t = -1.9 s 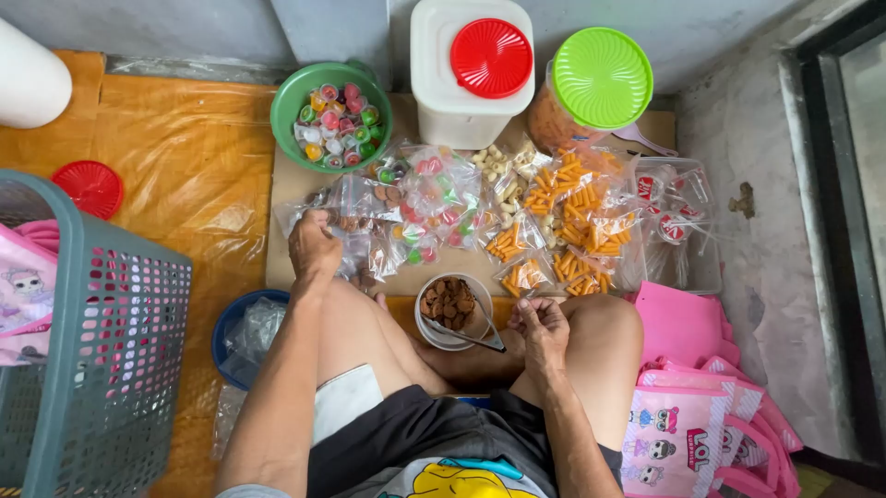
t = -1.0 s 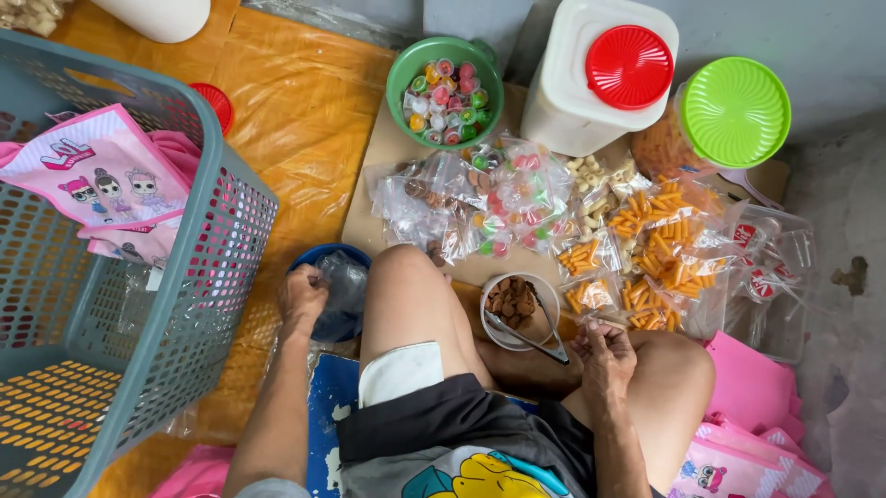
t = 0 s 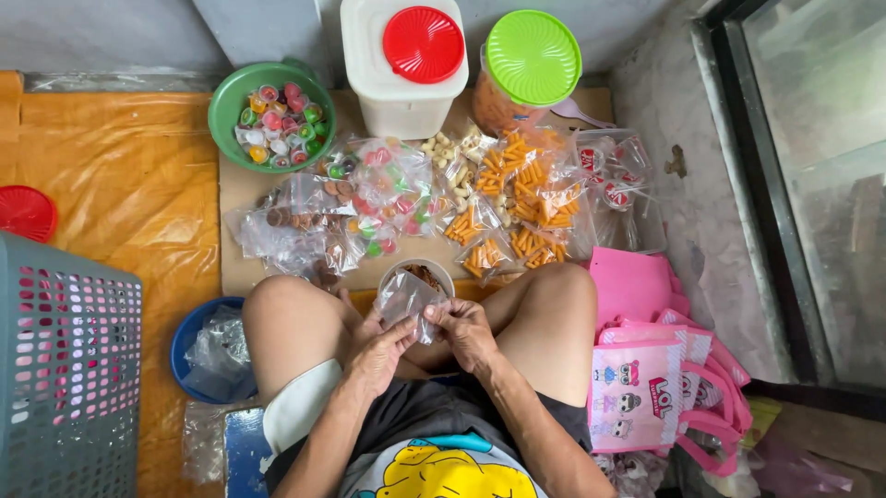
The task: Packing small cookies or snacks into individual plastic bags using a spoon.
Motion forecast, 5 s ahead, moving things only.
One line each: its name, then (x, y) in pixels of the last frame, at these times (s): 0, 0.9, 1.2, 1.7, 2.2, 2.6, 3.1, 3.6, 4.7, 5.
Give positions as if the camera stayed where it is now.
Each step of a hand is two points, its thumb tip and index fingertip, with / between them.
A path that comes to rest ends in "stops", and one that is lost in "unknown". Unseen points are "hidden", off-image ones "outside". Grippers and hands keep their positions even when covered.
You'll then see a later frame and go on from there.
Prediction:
metal tongs: (410, 308) (430, 300) (435, 302) (428, 298) (421, 292) (418, 292) (419, 289) (430, 289) (451, 293) (428, 291)
small clear zip bag: (410, 303) (373, 262) (369, 254) (365, 249) (359, 249) (355, 246) (354, 245) (359, 248) (362, 257) (369, 252)
left hand: (420, 315)/(404, 299) (382, 249)/(377, 255) (379, 243)/(376, 250) (378, 249)/(375, 251) (376, 250)/(374, 252) (374, 252)/(373, 254) (373, 251)/(374, 256) (377, 253)/(376, 256) (376, 251)/(371, 252) (386, 260)/(382, 259)
right hand: (424, 309)/(434, 320) (448, 315)/(452, 297) (460, 326)/(463, 316) (462, 311)/(458, 303) (451, 288)/(449, 285) (437, 288)/(447, 280) (434, 281)/(447, 272) (449, 297)/(455, 280) (487, 310)/(485, 308) (458, 302)/(456, 300)

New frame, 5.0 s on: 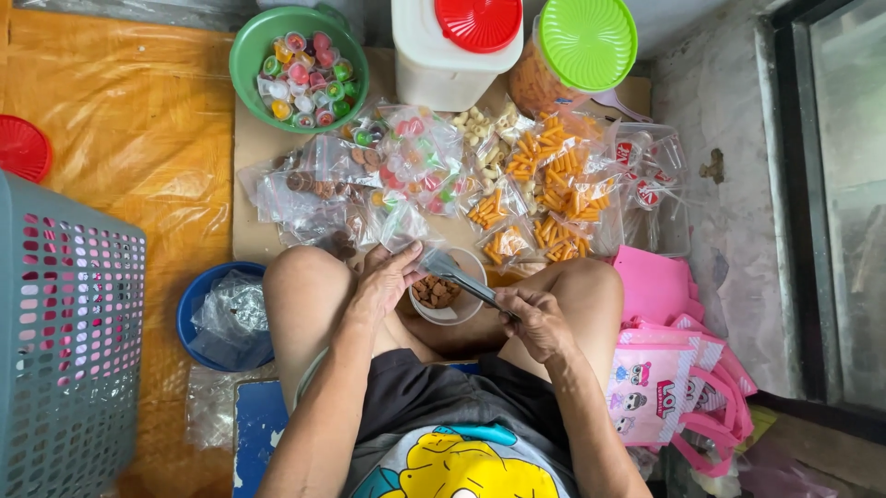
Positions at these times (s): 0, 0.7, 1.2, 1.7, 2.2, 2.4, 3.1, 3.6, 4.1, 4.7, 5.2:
metal tongs: (468, 282) (448, 297) (450, 294) (466, 289) (462, 271) (452, 256) (449, 281) (468, 298) (460, 289) stops
small clear zip bag: (403, 232) (389, 223) stops
left hand: (421, 243)/(415, 240) (406, 237)/(401, 238) (409, 234)/(402, 236) (407, 234)/(400, 235) (421, 241)/(417, 244) (417, 241)/(416, 244) (404, 234)/(402, 236) stops
right hand: (496, 297)/(491, 294) (454, 317)/(455, 298) (454, 312)/(462, 297) (486, 308)/(492, 300) (496, 295)/(497, 293) (484, 283)/(483, 281) (467, 308)/(468, 291) (483, 318)/(483, 304) (483, 308)/(479, 297) (469, 307)/(474, 287) (474, 304)/(479, 289)

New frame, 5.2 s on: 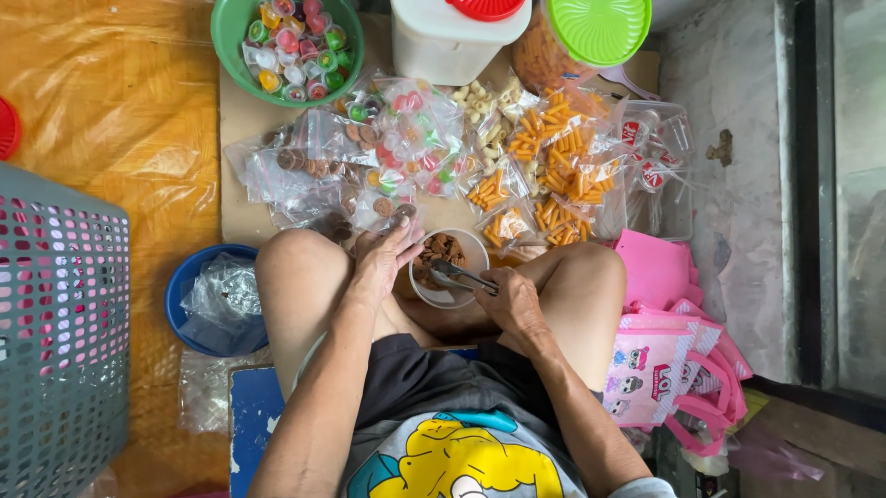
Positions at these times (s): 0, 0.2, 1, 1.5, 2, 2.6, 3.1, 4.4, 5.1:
metal tongs: (464, 277) (458, 278) (474, 252) (473, 262) (480, 268) (462, 286) (461, 269) (453, 282) (466, 286)
small clear zip bag: (388, 210) (389, 210) (400, 215) (414, 222) (399, 222) stops
left hand: (408, 218)/(404, 218) (409, 218)/(404, 218) (421, 224)/(413, 217) (382, 215)/(415, 214) (386, 215)/(389, 207) (388, 210)/(393, 211) stops
right hand: (477, 293)/(482, 277) (471, 295)/(474, 278) (513, 276)/(515, 271) (504, 288)/(506, 273) (496, 294)/(503, 268) (474, 302)/(484, 285) (470, 287)/(472, 265) (479, 309)/(475, 293) (478, 305)/(483, 289)

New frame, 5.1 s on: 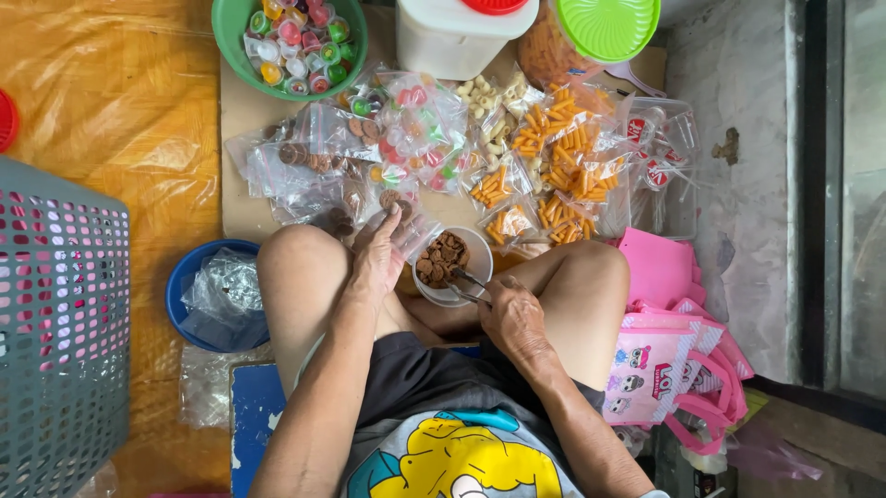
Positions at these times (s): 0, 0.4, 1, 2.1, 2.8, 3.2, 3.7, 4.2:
metal tongs: (468, 286) (455, 279) (473, 279) (455, 261) (461, 266) (456, 266) (476, 285) (455, 280)
right hand: (480, 306)/(486, 289) (462, 297)/(470, 279) (510, 299)/(512, 290) (487, 282)/(488, 279) (475, 292)/(476, 274) (465, 286)/(468, 272) (508, 319)/(502, 305) (488, 312)/(478, 297)

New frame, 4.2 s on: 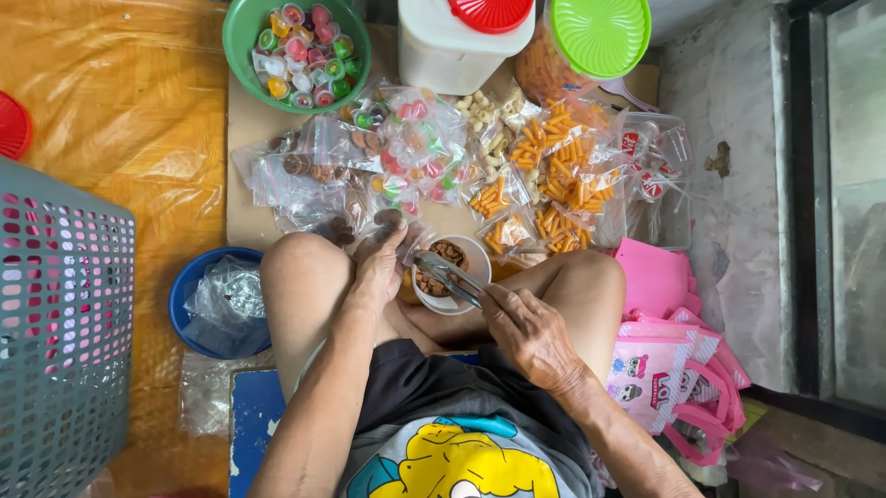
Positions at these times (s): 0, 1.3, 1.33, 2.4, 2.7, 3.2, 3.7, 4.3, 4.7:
metal tongs: (454, 279) hidden hidden hidden hidden hidden hidden (486, 317) (463, 305)
small clear zip bag: (400, 232) (443, 257) (446, 257) (489, 305) (491, 309) (488, 312) (483, 328) (445, 313) (365, 209)
left hand: (407, 224)/(403, 225) (426, 246)/(436, 250) (417, 249)/(431, 247) (501, 319)/(475, 286) (501, 316)/(474, 289) (496, 321)/(471, 287) (455, 334)/(430, 317) (426, 311)/(409, 303) (358, 213)/(344, 190)
right hand: (486, 311)/(476, 297) (465, 270)/(466, 272) (474, 273)/(474, 274) (524, 308)/(539, 295) (520, 311)/(534, 296) (514, 316)/(532, 307) (501, 325)/(520, 313) (507, 298)/(517, 289) (485, 317)/(484, 301)

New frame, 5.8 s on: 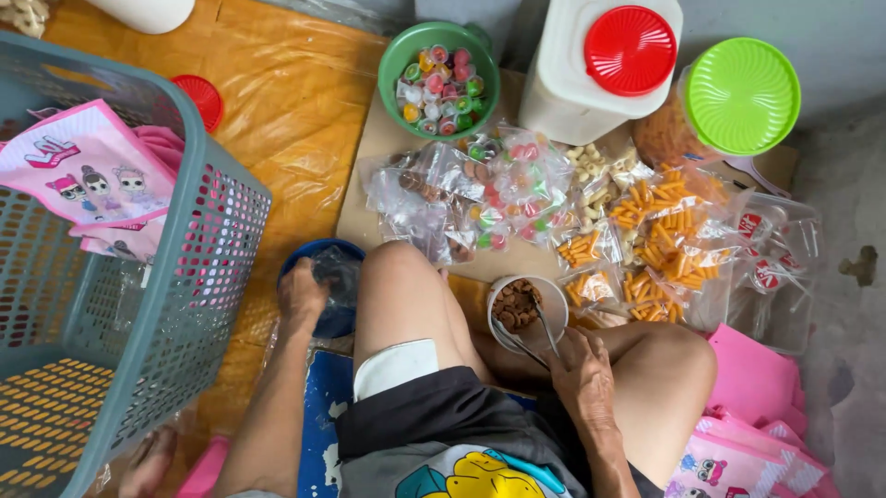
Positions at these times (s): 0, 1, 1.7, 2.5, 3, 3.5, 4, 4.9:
metal tongs: (533, 339) hidden (516, 332) stops
small clear zip bag: hidden (343, 273) (314, 247) (481, 297) (415, 234) (318, 195) stops
small clear zip bag: hidden hidden hidden hidden hidden hidden (343, 282) (308, 174)
left hand: (330, 282)/(312, 268) (328, 284)/(327, 283) (306, 259)/(306, 256) (478, 301)/(479, 284) (381, 237)/(375, 223) (316, 234)/(300, 231) (339, 267)/(339, 263) (302, 236)/(294, 236)
right hand: (545, 354)/(569, 332) (476, 302)/(486, 279) (505, 347)/(512, 326) (497, 327)/(492, 325) (545, 327)/(537, 323) (552, 321)/(547, 314) stops

